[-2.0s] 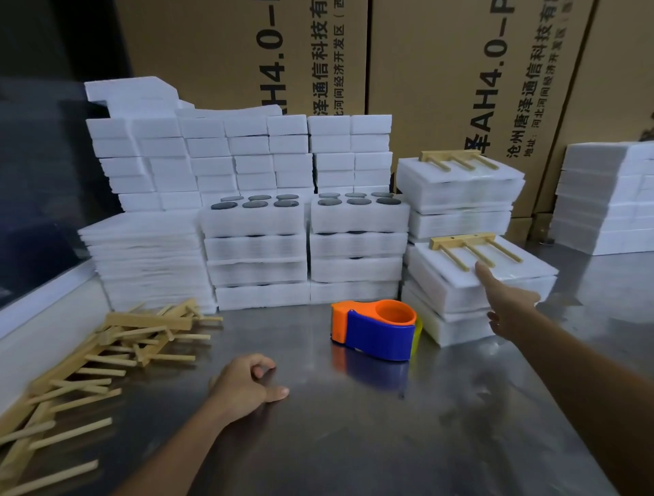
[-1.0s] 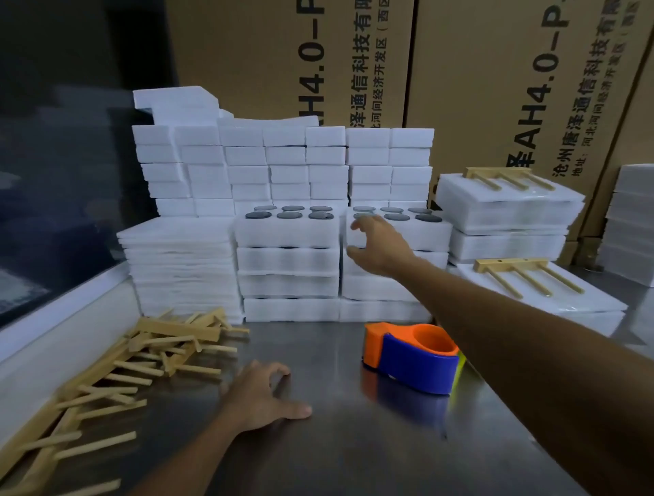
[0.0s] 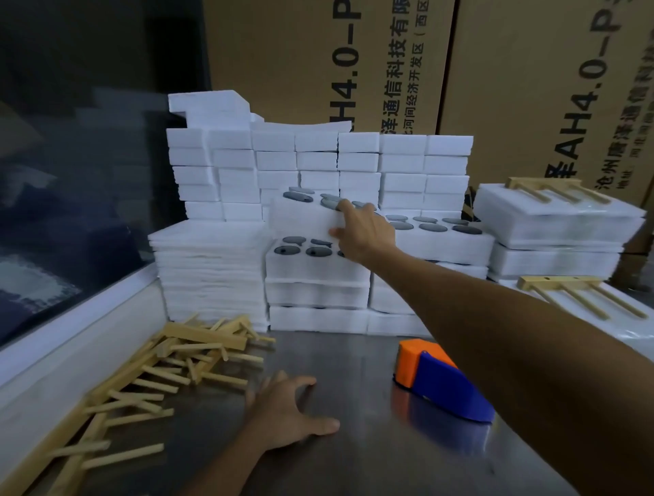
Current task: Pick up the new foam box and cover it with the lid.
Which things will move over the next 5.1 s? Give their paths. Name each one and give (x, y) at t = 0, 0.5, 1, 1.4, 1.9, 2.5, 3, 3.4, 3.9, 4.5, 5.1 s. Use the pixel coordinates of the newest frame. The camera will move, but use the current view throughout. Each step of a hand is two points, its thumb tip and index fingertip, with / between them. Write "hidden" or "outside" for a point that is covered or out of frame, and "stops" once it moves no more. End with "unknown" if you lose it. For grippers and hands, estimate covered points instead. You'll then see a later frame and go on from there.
white foam tray with six glass cups: (321, 216) (323, 303) (339, 404) (349, 412) (347, 413) (349, 432) stops
thin white foam lid sheet: (212, 231) (212, 231) (212, 231) (212, 231) (212, 231) (212, 231) (209, 233) (208, 234) (270, 242) (361, 391) (348, 401)
left hand: (342, 422)/(317, 380) (237, 347)/(268, 372) (322, 401)/(320, 400) (317, 396)/(287, 420) (313, 395)/(285, 429) (255, 292)/(255, 292) (246, 260)/(246, 238) (239, 245)/(247, 244) (252, 266)/(251, 263) (293, 460)/(303, 436) (297, 385)/(297, 364)
right hand: (334, 228)/(342, 211) (373, 330)/(366, 302) (393, 403)/(370, 376) (393, 425)/(378, 389) (390, 422)/(375, 398) (380, 341)/(371, 338) (377, 304)/(370, 306) (388, 309)/(383, 310) (392, 304)/(386, 307) (380, 370)/(396, 347) (376, 382)/(383, 350)

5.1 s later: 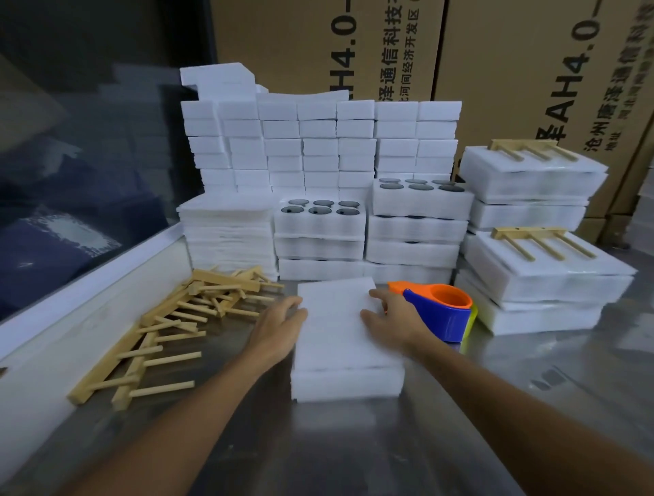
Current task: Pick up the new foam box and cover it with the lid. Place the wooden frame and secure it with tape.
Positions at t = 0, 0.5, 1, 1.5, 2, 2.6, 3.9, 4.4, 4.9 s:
wooden frame with three pegs: (226, 284) (226, 284) (226, 284) (227, 282) (228, 282) (239, 226) (337, 302) stops
left hand: (302, 311)/(302, 298) (309, 318)/(300, 297) (314, 313)/(303, 292) (250, 302)/(250, 279) (231, 285)/(241, 280) (242, 272)/(253, 268) (295, 287)/(282, 278) (312, 294)/(312, 304) (322, 293)/(314, 303)
right hand: (365, 308)/(372, 286) (367, 317)/(368, 302) (368, 310)/(374, 289) (360, 303)/(373, 289) (360, 303)/(373, 289) (363, 304)/(372, 287) (360, 291)/(352, 294) (360, 293)/(358, 301) (353, 295)/(355, 301)

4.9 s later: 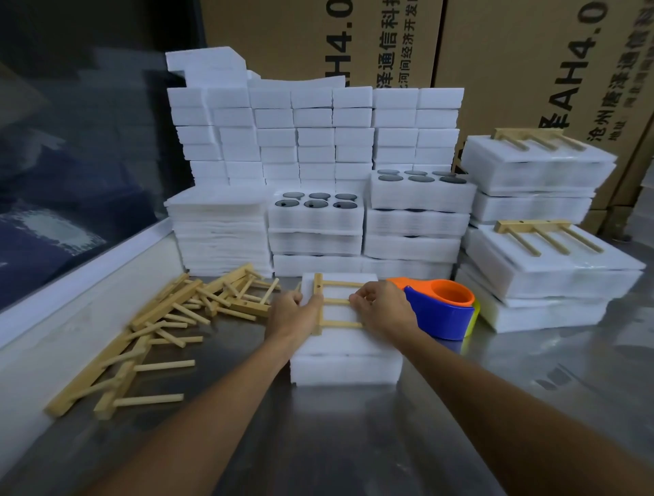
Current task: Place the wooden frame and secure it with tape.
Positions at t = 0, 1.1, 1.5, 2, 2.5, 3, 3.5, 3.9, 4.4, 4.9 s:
orange and blue tape dispenser: (434, 307) (427, 304) (428, 305) (414, 269) (385, 275) (381, 274) (385, 273) (383, 270) (399, 271) (382, 282)
left hand: (318, 291)/(310, 301) (321, 289)/(322, 279) (321, 290)/(321, 278) (330, 277)/(317, 262) (326, 262)/(332, 261) (325, 256)/(333, 261) (322, 272)/(324, 265) (307, 266)/(311, 262) (263, 276)/(270, 272) (260, 304)/(268, 300)
right hand: (351, 293)/(353, 299) (409, 298)/(435, 293) (408, 308)/(440, 307) (402, 258)/(436, 272) (362, 258)/(393, 270) (354, 245)/(378, 261) (353, 245)/(384, 261) (348, 245)/(380, 255) (359, 249)/(393, 259) (335, 273)/(371, 257)

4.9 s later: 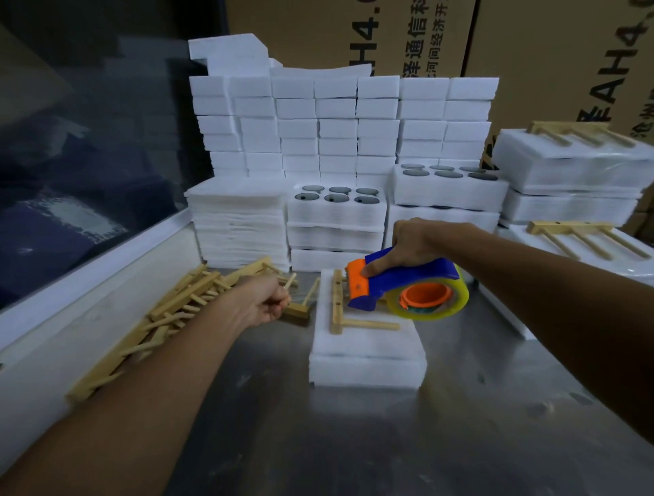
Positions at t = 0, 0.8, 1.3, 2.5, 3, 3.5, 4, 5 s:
orange and blue tape dispenser: (408, 282) (402, 285) (402, 285) (440, 282) (494, 284) (501, 296) (456, 305) (469, 283)
left hand: (278, 300)/(287, 295) (313, 320)/(310, 321) (323, 280)/(312, 299) (362, 318)/(348, 275) stops
right hand: (357, 271)/(395, 255) (350, 275)/(386, 256) (348, 276)/(378, 258) (396, 264)/(433, 265) (449, 265)/(484, 270) (447, 284)/(490, 277) (407, 305)/(434, 273) (430, 264)/(473, 264)

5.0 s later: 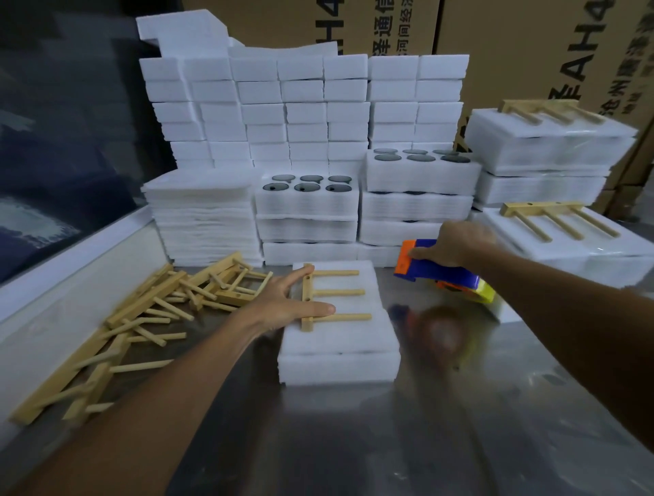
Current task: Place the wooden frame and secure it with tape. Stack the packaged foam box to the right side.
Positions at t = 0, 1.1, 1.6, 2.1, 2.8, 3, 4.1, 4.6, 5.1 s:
white foam tray with six glass cups: (338, 359) (338, 353) (337, 352) (349, 353) (351, 343) (351, 348) (489, 251) (582, 214) (576, 211)
thin white foam lid sheet: (337, 305) (336, 306) (337, 305) (348, 301) (352, 292) (354, 296) (500, 216) (596, 182) (591, 182)
wooden frame with three pegs: (324, 294) (324, 294) (324, 293) (330, 285) (337, 274) (339, 279) (492, 194) (586, 167) (582, 167)
orange and blue tape dispenser: (443, 269) (439, 290) stops
left hand: (332, 311)/(320, 266) (315, 292)/(303, 278) (304, 284)/(319, 281) (311, 250)/(331, 269) (335, 254)/(331, 260) (343, 283)/(345, 284) (368, 308)/(362, 313) (375, 335)/(364, 320) (379, 355)/(372, 321)
right hand: (404, 252)/(447, 250) (354, 271)/(358, 273) (356, 283)/(356, 292) (372, 249)/(379, 254) (380, 249)/(385, 256) (381, 259)/(377, 268) (534, 203)/(572, 235) (635, 164)/outside (625, 173)/(641, 223)

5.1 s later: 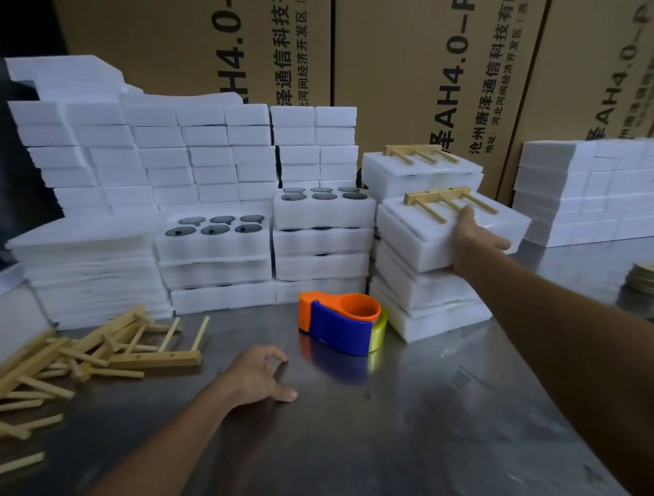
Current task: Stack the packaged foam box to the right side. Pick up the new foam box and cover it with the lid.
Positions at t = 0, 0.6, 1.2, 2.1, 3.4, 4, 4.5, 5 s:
white foam tray with six glass cups: (324, 206) (324, 206) (324, 206) (318, 203) (243, 326) (257, 367) stops
left hand: (295, 397)/(288, 360) (296, 391)/(284, 368) (283, 378)/(264, 359) (294, 197)/(276, 202) (175, 337)/(157, 340) (190, 308)/(180, 315) (216, 359)/(222, 342) (217, 352)/(222, 337)
right hand: (475, 205)/(496, 243) (484, 250)/(489, 270) (347, 253)/(348, 255) (346, 189)/(375, 202) (294, 316)/(313, 314) (279, 342)/(276, 341) (275, 354)/(292, 357) (274, 334)/(290, 313)

